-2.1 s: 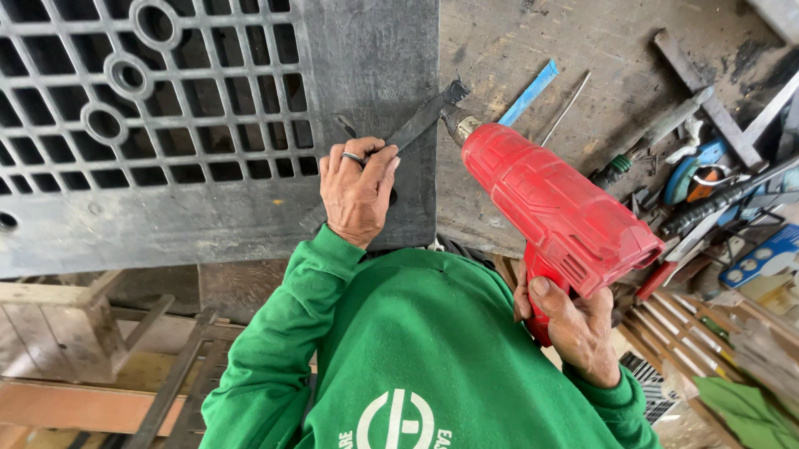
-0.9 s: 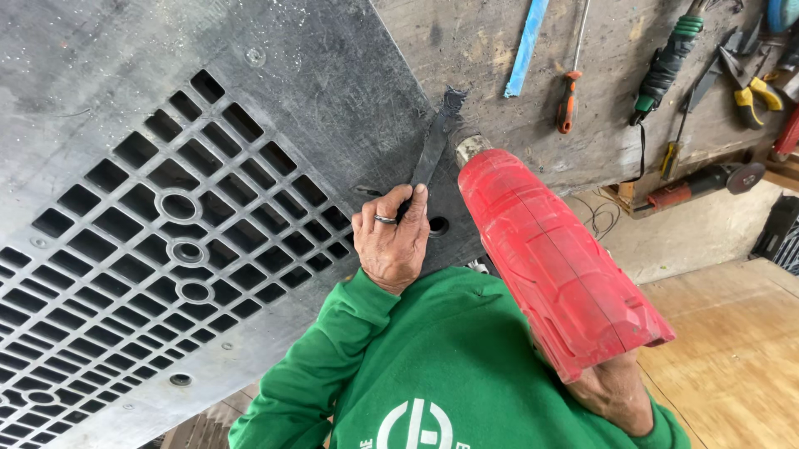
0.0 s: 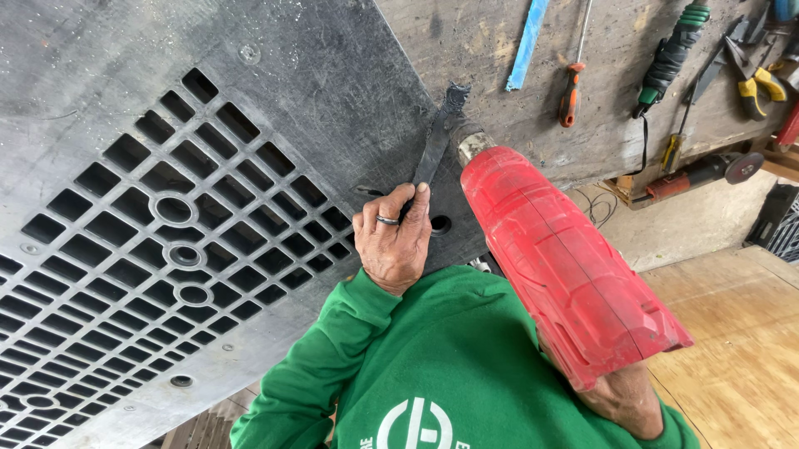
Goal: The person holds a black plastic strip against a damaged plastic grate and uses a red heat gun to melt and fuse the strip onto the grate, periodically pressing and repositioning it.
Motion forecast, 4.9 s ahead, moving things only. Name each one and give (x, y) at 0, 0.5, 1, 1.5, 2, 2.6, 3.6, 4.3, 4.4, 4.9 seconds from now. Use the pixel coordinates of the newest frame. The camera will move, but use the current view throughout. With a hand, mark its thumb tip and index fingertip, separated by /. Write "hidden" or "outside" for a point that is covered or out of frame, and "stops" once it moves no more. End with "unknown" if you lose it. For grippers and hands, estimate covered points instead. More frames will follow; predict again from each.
red heat gun: (561, 258) (580, 252) (587, 251) (590, 251) (594, 251) (630, 240) (700, 242) (663, 244) (665, 243) (673, 230)
black plastic strip: (416, 187) (421, 182) (421, 182) (421, 184) (423, 182) (416, 184) (388, 193) (382, 185) (382, 183) (380, 177)
left hand: (426, 207)/(426, 182) (425, 205)/(428, 178) (426, 204)/(428, 179) (426, 204)/(429, 179) (428, 204)/(429, 180) (423, 207)/(426, 178) (432, 186)/(426, 178) (431, 177)/(424, 170) stops
right hand: (620, 315)/(570, 297) (638, 305)/(585, 290) (569, 329)/(580, 300) (572, 325)/(581, 304) (575, 329)/(586, 308) (614, 323)/(592, 296) (698, 332)/(680, 284) (663, 332)/(647, 274) (668, 332)/(651, 273) (667, 321)/(657, 280)

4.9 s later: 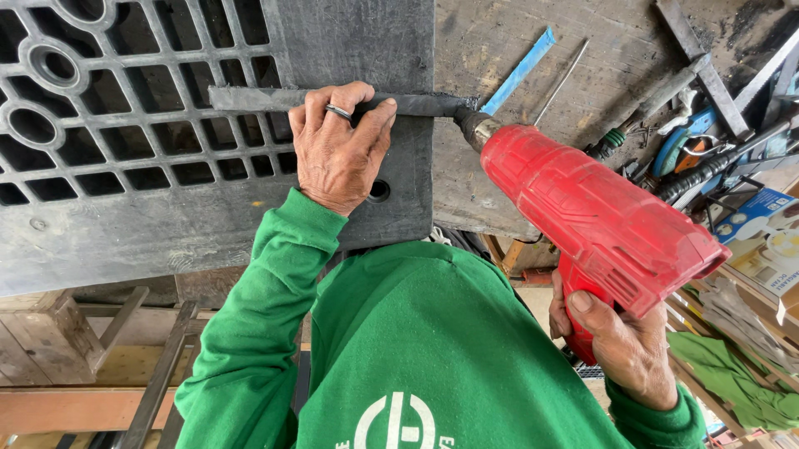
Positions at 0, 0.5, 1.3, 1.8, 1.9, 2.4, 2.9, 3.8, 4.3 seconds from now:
red heat gun: (592, 216) (586, 214) (586, 215) (597, 213) (600, 218) (614, 224) (610, 226) (604, 226) (600, 236)
black plastic strip: (345, 101) (342, 100) (343, 98) (357, 103) (362, 106) (376, 115) (380, 117) (503, 75) (503, 75)
left hand: (393, 122)/(391, 106) (394, 124)/(392, 109) (394, 123)/(392, 109) (392, 147)/(402, 123) (393, 148)/(406, 125) (384, 145)/(396, 123) (391, 140)/(387, 125) (432, 215)/(436, 199) (397, 139)/(395, 129)
right hand: (576, 293)/(566, 269) (571, 293)/(560, 263) (572, 293)/(558, 268) (589, 293)/(572, 256) (588, 294)/(562, 267) (606, 303)/(585, 260) (603, 306)/(582, 259) (593, 294)/(566, 273) (581, 299)/(564, 271)

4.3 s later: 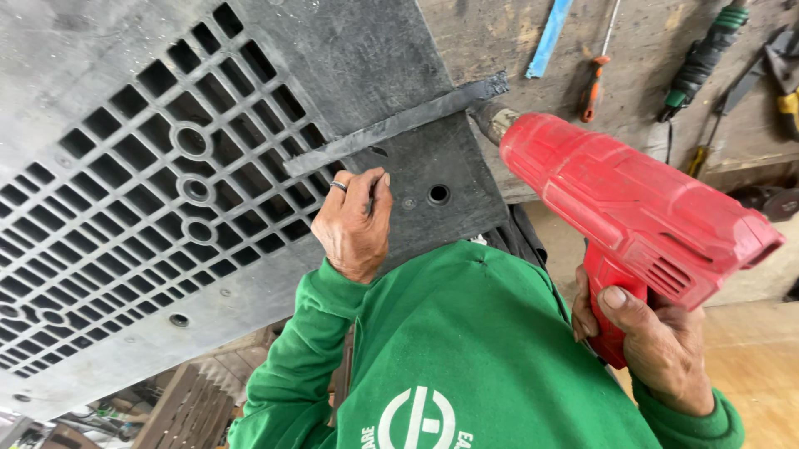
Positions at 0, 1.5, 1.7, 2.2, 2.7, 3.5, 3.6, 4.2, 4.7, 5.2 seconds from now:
red heat gun: (627, 210) (579, 211) (581, 215) (584, 218) (590, 217) (600, 216) (598, 215) (608, 218) (629, 221) (642, 187)
black plastic strip: (395, 125) (387, 108) (389, 112) (395, 120) (403, 129) (438, 140) (439, 140) (442, 148) (407, 225) (395, 260)
left hand: (385, 178)/(379, 171) (393, 145)/(389, 134) (391, 146)/(386, 126) (389, 146)/(377, 124) (392, 154)/(378, 134) (406, 158)/(419, 168) (407, 161)/(420, 169) (427, 171)/(425, 159) (427, 195)/(420, 177) (422, 208)/(410, 192)
right hand: (610, 292)/(599, 257) (558, 287)/(544, 261) (558, 290)/(545, 268) (562, 294)/(550, 262) (568, 289)/(555, 257) (581, 293)/(563, 253) (578, 292)/(559, 250) (579, 298)/(556, 268) (589, 303)/(577, 286) (619, 284)/(599, 260)

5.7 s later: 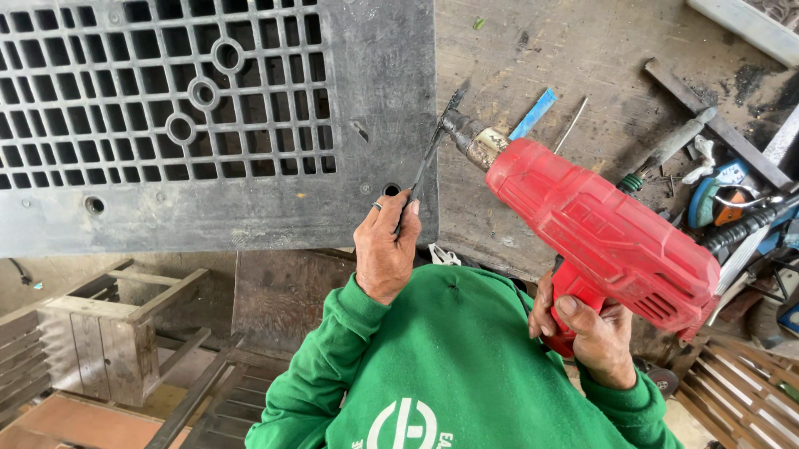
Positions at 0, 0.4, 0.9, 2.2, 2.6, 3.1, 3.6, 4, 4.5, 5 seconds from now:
red heat gun: (592, 233) (596, 215) (586, 216) (577, 218) (593, 214) (594, 219) (580, 225) (571, 229) (546, 244) (523, 264)
black plastic strip: (413, 187) (405, 192) (406, 193) (409, 184) (412, 187) (411, 191) (407, 189) (405, 184) (398, 176) (395, 171)
left hand: (414, 208)/(409, 192) (406, 209)/(400, 193) (408, 206)/(403, 191) (403, 202)/(415, 199) (407, 205)/(416, 202) (413, 208)/(410, 196) (411, 201)/(407, 192) (409, 200)/(405, 189) (396, 193)/(393, 181) (387, 191)/(390, 166)
right hand: (565, 301)/(554, 286) (571, 287)/(556, 273) (565, 288)/(552, 277) (557, 291)/(547, 277) (567, 289)/(553, 275) (570, 293)/(557, 282) (557, 298)/(548, 284) (549, 298)/(541, 285) (519, 309)/(511, 296) (484, 318)/(481, 309)

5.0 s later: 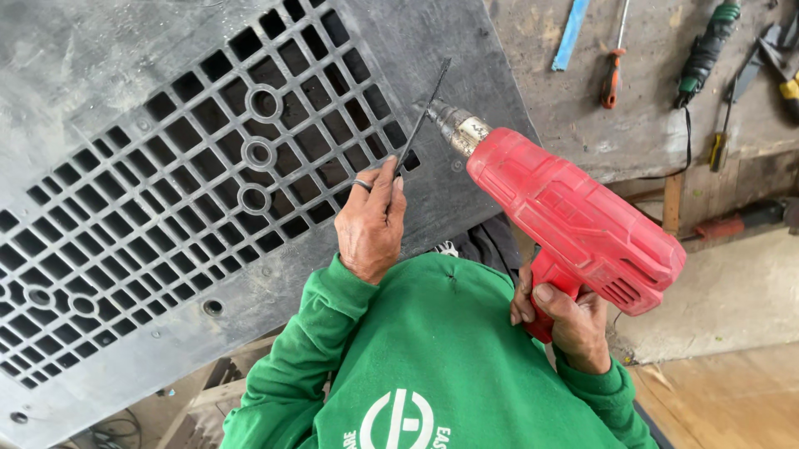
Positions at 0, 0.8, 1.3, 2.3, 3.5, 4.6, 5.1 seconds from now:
red heat gun: (568, 216) (578, 212) (575, 216) (562, 232) (565, 231) (564, 230) (571, 226)
left hand: (400, 183)/(393, 156) (396, 186)/(387, 155) (394, 184)/(384, 153) (410, 179)/(414, 170) (396, 178)/(397, 157) (389, 180)/(389, 158) (386, 183)/(387, 163)

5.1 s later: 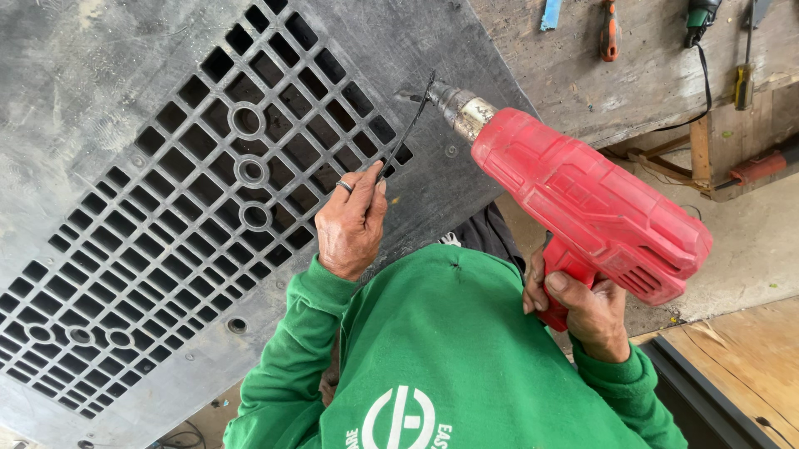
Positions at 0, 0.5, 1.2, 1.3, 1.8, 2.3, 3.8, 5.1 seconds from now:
red heat gun: (582, 202) (569, 203) (555, 199) (551, 200) (550, 197) (546, 195) (524, 194) (549, 210)
black plastic strip: (388, 162) (397, 166) (400, 180) (399, 180) (396, 183) (390, 174) stops
left hand: (382, 186)/(379, 165) (394, 181)/(397, 155) (394, 184)/(414, 173) (393, 183)/(416, 175) (388, 186)/(412, 181) (384, 185)/(401, 174) (381, 185)/(395, 170) (384, 185)/(399, 179)
right hand: (551, 278)/(541, 271) (549, 275)/(542, 247) (537, 270)/(534, 251) (535, 269)/(531, 248) (533, 265)/(531, 241) (527, 261)/(528, 240) (507, 260)/(512, 239) (527, 274)/(531, 262)

